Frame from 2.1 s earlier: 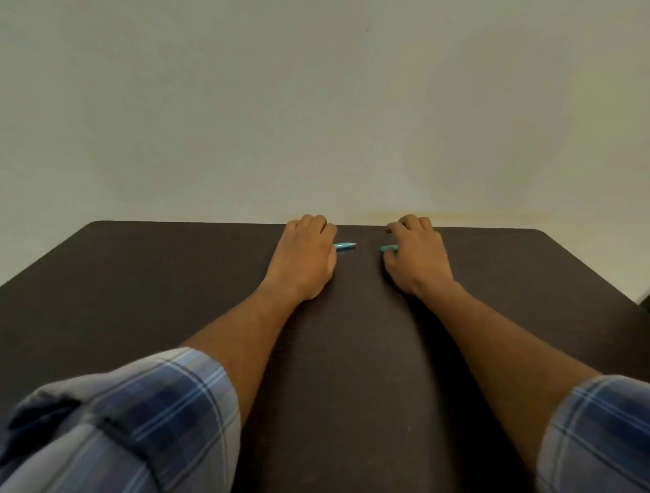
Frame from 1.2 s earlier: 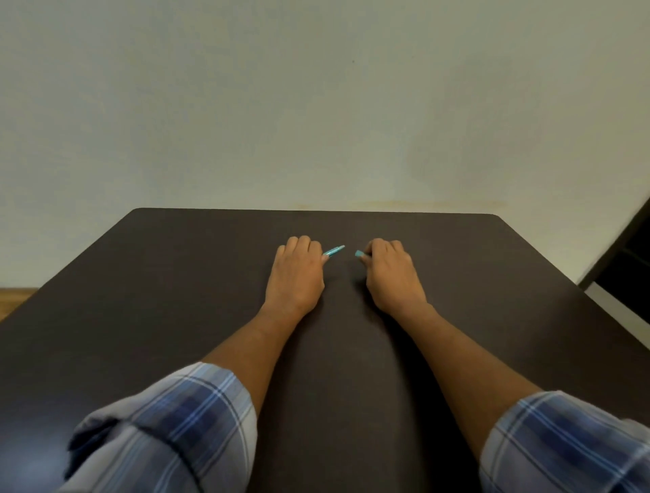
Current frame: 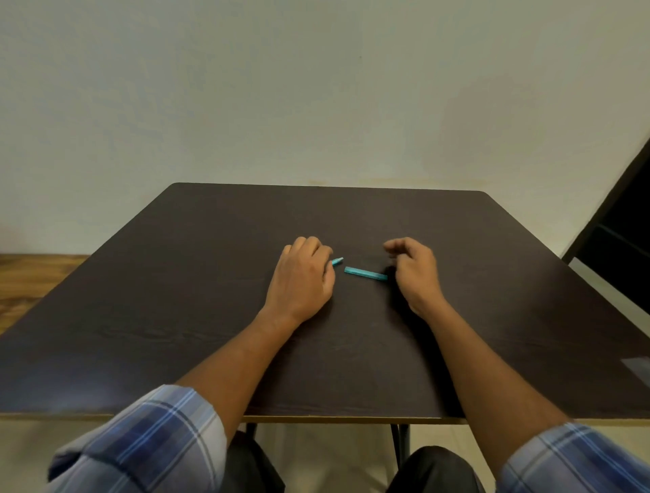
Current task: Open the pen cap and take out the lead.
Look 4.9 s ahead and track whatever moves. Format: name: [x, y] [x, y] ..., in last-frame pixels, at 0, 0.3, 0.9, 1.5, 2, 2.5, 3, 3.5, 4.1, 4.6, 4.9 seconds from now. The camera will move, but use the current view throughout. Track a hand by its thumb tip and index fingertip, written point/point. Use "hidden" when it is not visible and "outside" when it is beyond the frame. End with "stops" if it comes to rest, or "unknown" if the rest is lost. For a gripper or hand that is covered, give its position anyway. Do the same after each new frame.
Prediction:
teal mechanical pencil: [310, 271] [300, 278] [312, 272] [321, 249] [323, 252] [303, 260] [308, 266] [306, 271] stops
teal lead refill case: [367, 273] [367, 273] [367, 273] [367, 273] [367, 273] [367, 273] [367, 273] [365, 278] [347, 261] stops
small pencil end cap: [339, 260] [341, 260] [343, 259] [350, 230] [356, 233] [362, 245] [363, 260] stops
small teal lead case cap: [385, 278] [385, 278] [385, 278] [385, 278] [385, 278] [385, 278] [385, 278] [377, 278] [362, 250] [377, 242] [376, 249]
left hand: [329, 263]/[330, 255] [358, 271]/[362, 249] [333, 264]/[332, 257] [341, 239]/[347, 228] [345, 242]/[352, 232] [325, 252]/[327, 241] [334, 250]/[327, 234] [372, 273]/[374, 267] [360, 256]/[359, 263] [356, 256]/[355, 265] [349, 249]/[353, 249]
right hand: [403, 262]/[385, 250] [390, 266]/[377, 253] [351, 255]/[347, 247] [354, 230]/[348, 224] [359, 230]/[352, 229] [367, 247]/[360, 241] [376, 244]/[373, 242] [393, 252]/[384, 250] [363, 248]/[359, 253] [373, 241]/[369, 249] [362, 266]/[362, 274]

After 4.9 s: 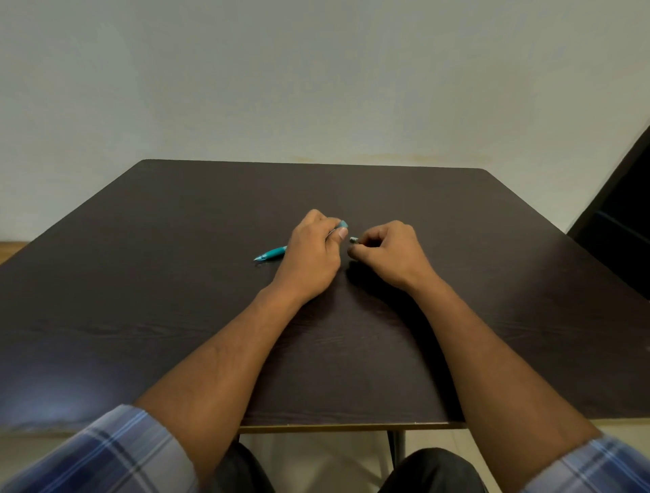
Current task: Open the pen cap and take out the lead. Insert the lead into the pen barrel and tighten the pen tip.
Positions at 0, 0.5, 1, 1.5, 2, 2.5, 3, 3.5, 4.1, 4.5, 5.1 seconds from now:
teal lead refill case: [333, 231] [334, 241] [333, 231] [344, 223] [358, 218] [364, 217] [366, 216] [363, 229] [367, 230] [367, 228] [356, 235]
small teal lead case cap: [369, 224] [367, 235] [363, 250] stops
thin pencil lead: hidden hidden hidden hidden hidden hidden [340, 223] [333, 217] [331, 214] [315, 206] [317, 208]
left hand: [338, 227]/[343, 227] [342, 236]/[347, 234] [341, 232]/[345, 220] [330, 223]/[335, 222] [336, 237]/[343, 233] [340, 237]/[346, 231] [336, 227]/[339, 227] [320, 215]/[322, 217] [310, 208]/[314, 210] [295, 204]/[299, 209] [296, 207]/[301, 210]
right hand: [353, 246]/[353, 256] [349, 244]/[354, 247] [351, 228]/[351, 226] [355, 221]/[356, 225] [359, 216]/[355, 223] [364, 211]/[361, 218] [366, 212]/[367, 214] [359, 228]/[362, 225] [365, 230]/[358, 225] [363, 233]/[350, 218] [348, 239]/[348, 232]

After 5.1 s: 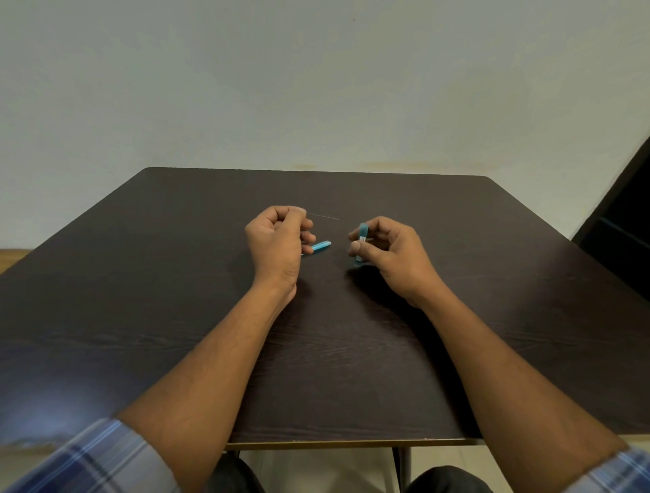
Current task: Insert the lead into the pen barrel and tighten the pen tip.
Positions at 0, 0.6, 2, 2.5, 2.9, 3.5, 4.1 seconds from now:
teal mechanical pencil: [305, 253] [305, 253] [305, 253] [300, 255] [306, 246] [334, 242] [332, 240]
teal lead refill case: [362, 243] [358, 262] stops
thin pencil lead: [321, 215] [325, 219] [357, 229] [393, 206] [387, 209] stops
left hand: [301, 215]/[305, 217] [305, 218]/[309, 221] [350, 235]/[352, 236] [316, 246]/[310, 230] [326, 236]/[325, 227] [346, 235]/[352, 216] [346, 234]/[350, 215]
right hand: [352, 247]/[352, 240] [349, 254]/[352, 240] [359, 222]/[356, 219] [381, 213]/[380, 212] [374, 216]/[373, 214] stops

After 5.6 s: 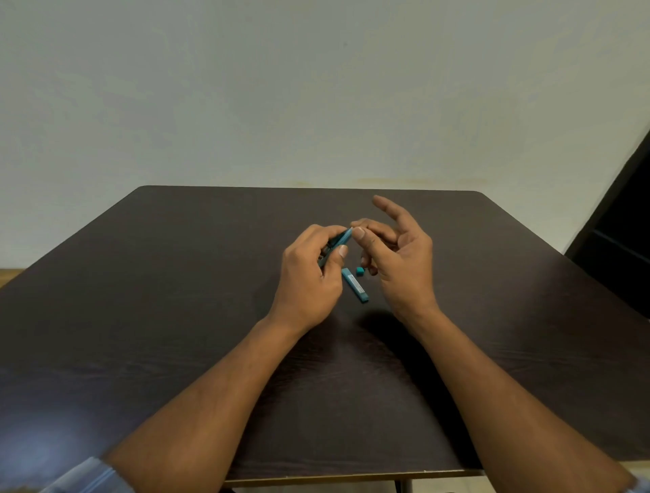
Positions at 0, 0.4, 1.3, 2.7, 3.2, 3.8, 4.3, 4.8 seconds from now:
small pencil end cap: [364, 264] [364, 264] [364, 264] [364, 264] [364, 264] [377, 239] [361, 233] [356, 237]
left hand: [340, 246]/[347, 230] [345, 250]/[350, 237] [346, 247]/[351, 238] [333, 244]/[336, 222] [332, 244]/[335, 222] [343, 252]/[344, 229] stops
right hand: [358, 230]/[374, 201] [355, 235]/[365, 209] [351, 239]/[359, 208] [370, 250]/[363, 200] [380, 259]/[357, 244] [384, 235]/[374, 237] [368, 228]/[358, 226] [363, 232]/[355, 235]

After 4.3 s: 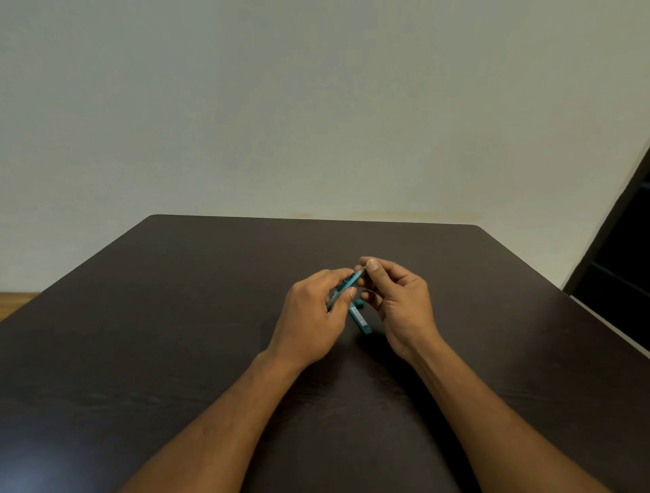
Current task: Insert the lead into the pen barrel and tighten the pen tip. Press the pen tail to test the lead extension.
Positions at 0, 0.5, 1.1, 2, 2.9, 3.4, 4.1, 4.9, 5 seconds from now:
teal mechanical pencil: [333, 295] [330, 297] [331, 294] [397, 266] [409, 263] [400, 264] [393, 261] [399, 262] [399, 261]
small pencil end cap: [364, 268] [359, 272] [356, 275] [431, 243] [448, 242] [439, 239] stops
left hand: [352, 289]/[354, 265] [349, 290]/[349, 264] [349, 287]/[350, 263] [323, 256]/[366, 280] [339, 289]/[355, 294] stops
right hand: [371, 263]/[361, 261] [366, 266]/[358, 269] [361, 267]/[350, 273] [436, 229]/[425, 253] [451, 232]/[441, 253] [443, 229]/[429, 252] [439, 227]/[425, 252] [444, 228]/[430, 253] [441, 229]/[430, 252]

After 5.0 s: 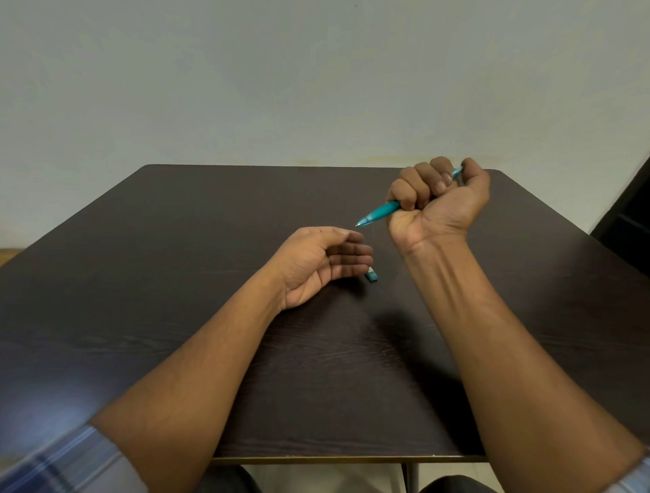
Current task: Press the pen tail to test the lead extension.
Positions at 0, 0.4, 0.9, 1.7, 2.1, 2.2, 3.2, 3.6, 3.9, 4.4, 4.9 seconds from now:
small pencil end cap: [458, 171] [457, 171] [453, 169] [459, 157] [455, 147] [458, 146] [469, 156] [472, 159] [466, 161] stops
right hand: [460, 160]/[446, 185] [460, 159]/[443, 186] [452, 155]/[442, 184] [460, 142]/[448, 174] [455, 135]/[442, 170] [458, 135]/[444, 171] [478, 143]/[450, 179] [475, 146]/[454, 179] [466, 147]/[455, 177] stops

